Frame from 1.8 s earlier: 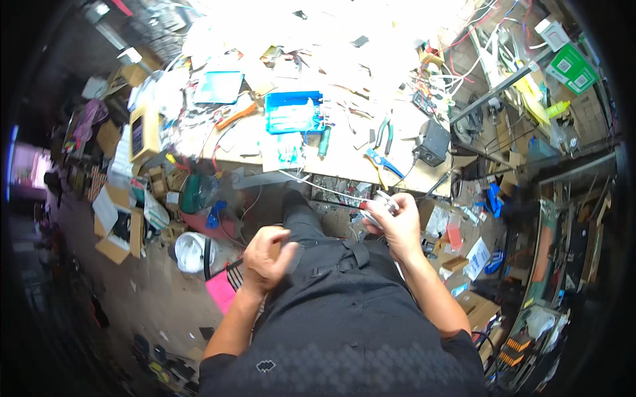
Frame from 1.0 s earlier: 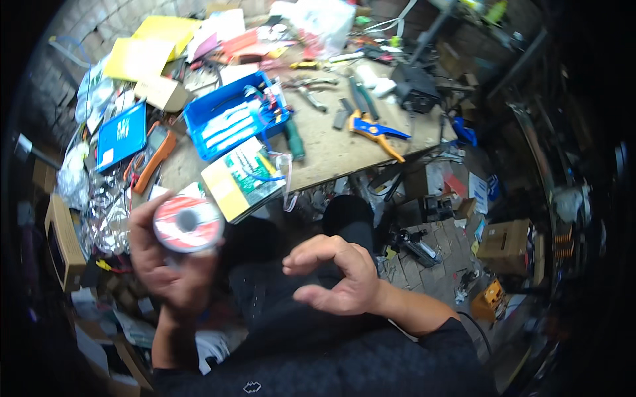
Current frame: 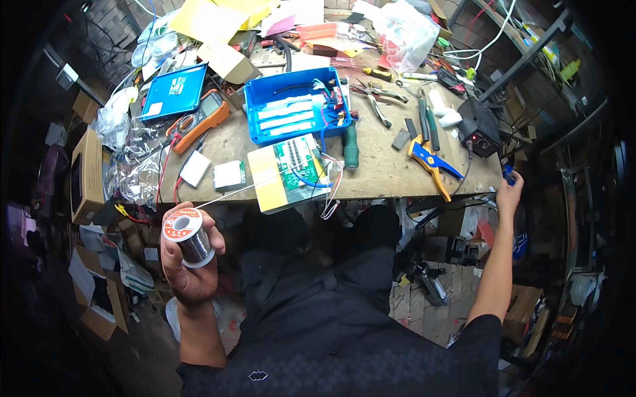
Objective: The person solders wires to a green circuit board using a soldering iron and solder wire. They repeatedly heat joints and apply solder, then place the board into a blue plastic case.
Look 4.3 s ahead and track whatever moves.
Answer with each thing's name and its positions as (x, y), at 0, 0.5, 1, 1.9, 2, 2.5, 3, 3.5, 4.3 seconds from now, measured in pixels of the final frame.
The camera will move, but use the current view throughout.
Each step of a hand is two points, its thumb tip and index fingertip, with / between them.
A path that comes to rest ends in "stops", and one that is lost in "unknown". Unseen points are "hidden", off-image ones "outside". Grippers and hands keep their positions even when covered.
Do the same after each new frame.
solder wire spool with orange label: (189, 235) (191, 217) (204, 210) (207, 206) (208, 206) (207, 206) (209, 205) (211, 205) (214, 203)
black-handled soldering iron: (507, 174) (556, 213) (390, 154) (362, 149) stops
left hand: (161, 246)/(186, 201) (194, 225)/(190, 188) (222, 221)/(201, 186) (227, 216)/(204, 184) (227, 216)/(205, 184) (227, 215)/(204, 183) (226, 214)/(207, 180) (231, 213)/(208, 182) (234, 212)/(211, 180)
right hand: (505, 177)/(513, 171) (557, 209)/(555, 201) (417, 168)/(396, 153) (369, 158)/(357, 152) (368, 160)/(356, 153) stops

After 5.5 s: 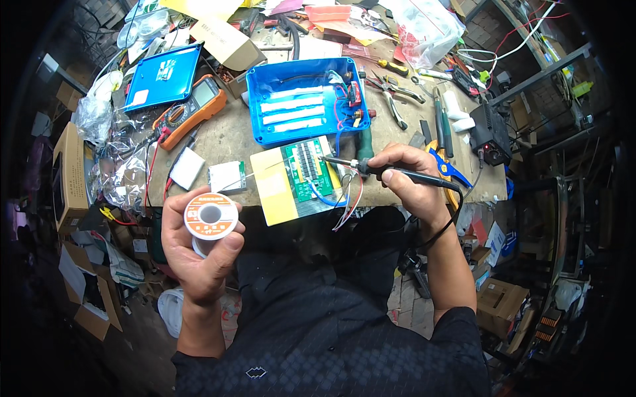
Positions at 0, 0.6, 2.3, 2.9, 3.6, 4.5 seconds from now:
solder wire spool with orange label: (211, 221) (194, 202) (180, 183) stops
black-handled soldering iron: (386, 171) (387, 171) (388, 172) (388, 170) (394, 166) (409, 162)
left hand: (235, 235)/(204, 187) (216, 203)/(180, 188) (195, 180)/(167, 168) (194, 184)/(162, 169) (325, 200)/(319, 197) (315, 208)/(292, 181)
right hand: (386, 176)/(372, 165) (388, 174)/(376, 165) (387, 176)/(376, 166) (388, 174)/(375, 165) (396, 171)/(384, 160) (419, 170)/(403, 151)

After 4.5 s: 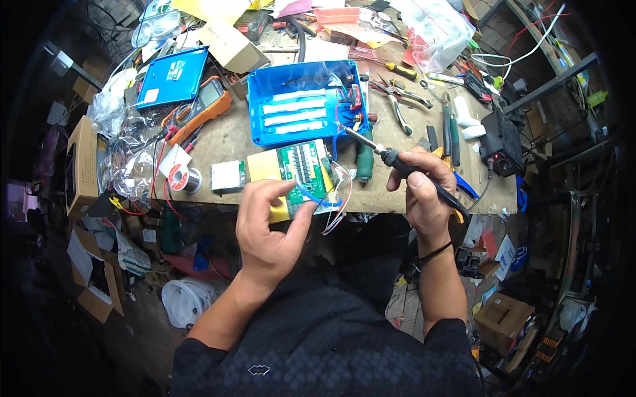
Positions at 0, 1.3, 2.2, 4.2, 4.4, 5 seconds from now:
black-handled soldering iron: (405, 168) (418, 190) (398, 186) (379, 179) (376, 180) (376, 171)
green circuit board on yellow pack: (291, 176) (284, 171) (285, 163) (285, 155) stops
thick blue wire: (317, 199) (296, 196) (309, 200) (322, 210) stops
left hand: (308, 210)/(285, 182) (273, 194)/(270, 185) (293, 175)/(289, 178) (307, 171)/(297, 182) stops
right hand: (415, 176)/(400, 156) (414, 213)/(419, 191) (396, 206)/(396, 188) (377, 184)/(368, 171) (374, 184)/(364, 169) (371, 168)/(358, 165)

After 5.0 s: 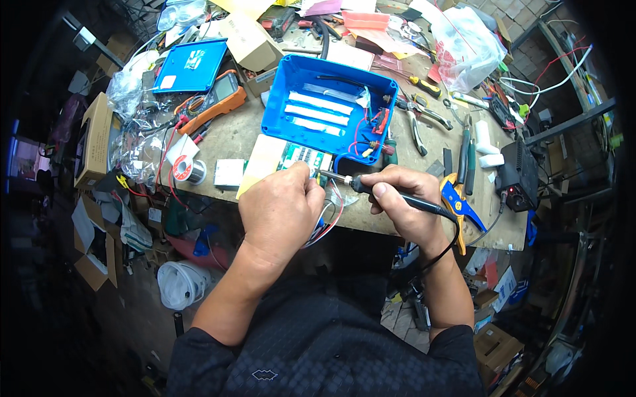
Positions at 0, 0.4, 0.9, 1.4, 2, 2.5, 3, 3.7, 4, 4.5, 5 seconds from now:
right hand: (376, 187)/(364, 182) (375, 189)/(364, 182) (376, 192)/(364, 185) (377, 192)/(365, 184) (379, 187)/(368, 182) (375, 187)/(365, 182) (370, 175)/(360, 172) (367, 180)/(359, 174) (369, 181)/(359, 175) (370, 185)/(360, 178) (370, 189)/(360, 180)

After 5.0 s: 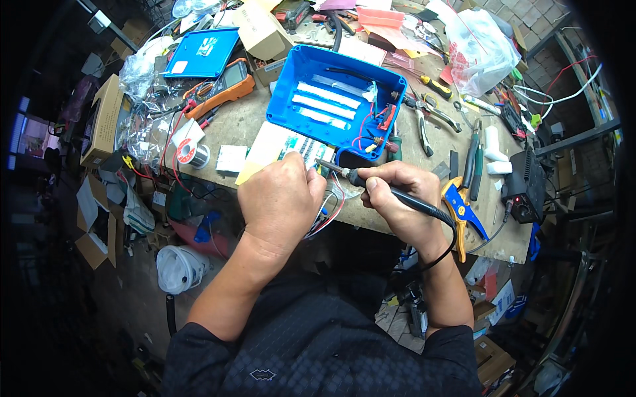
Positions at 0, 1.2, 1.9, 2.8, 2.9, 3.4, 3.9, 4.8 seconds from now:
black-handled soldering iron: (380, 187) (378, 190) stops
thick blue wire: hidden (323, 212) (320, 211) (319, 211) (319, 211) (320, 211) (322, 211) (311, 194)

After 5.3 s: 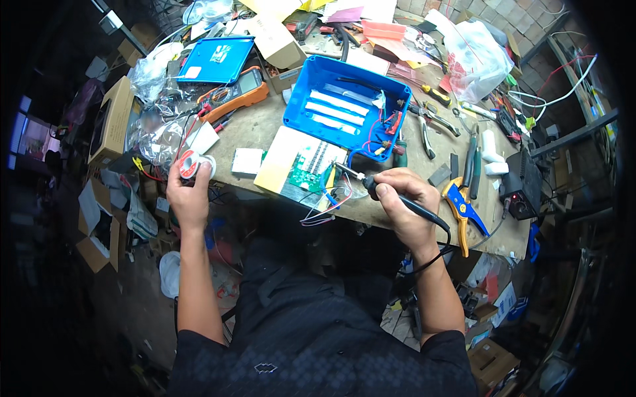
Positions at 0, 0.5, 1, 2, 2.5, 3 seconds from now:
solder wire spool with orange label: (195, 166) (195, 173) (214, 167) stops
left hand: (206, 164)/(194, 156) (208, 185)/(205, 150) (231, 179)/(224, 152) (229, 176)/(227, 158) stops

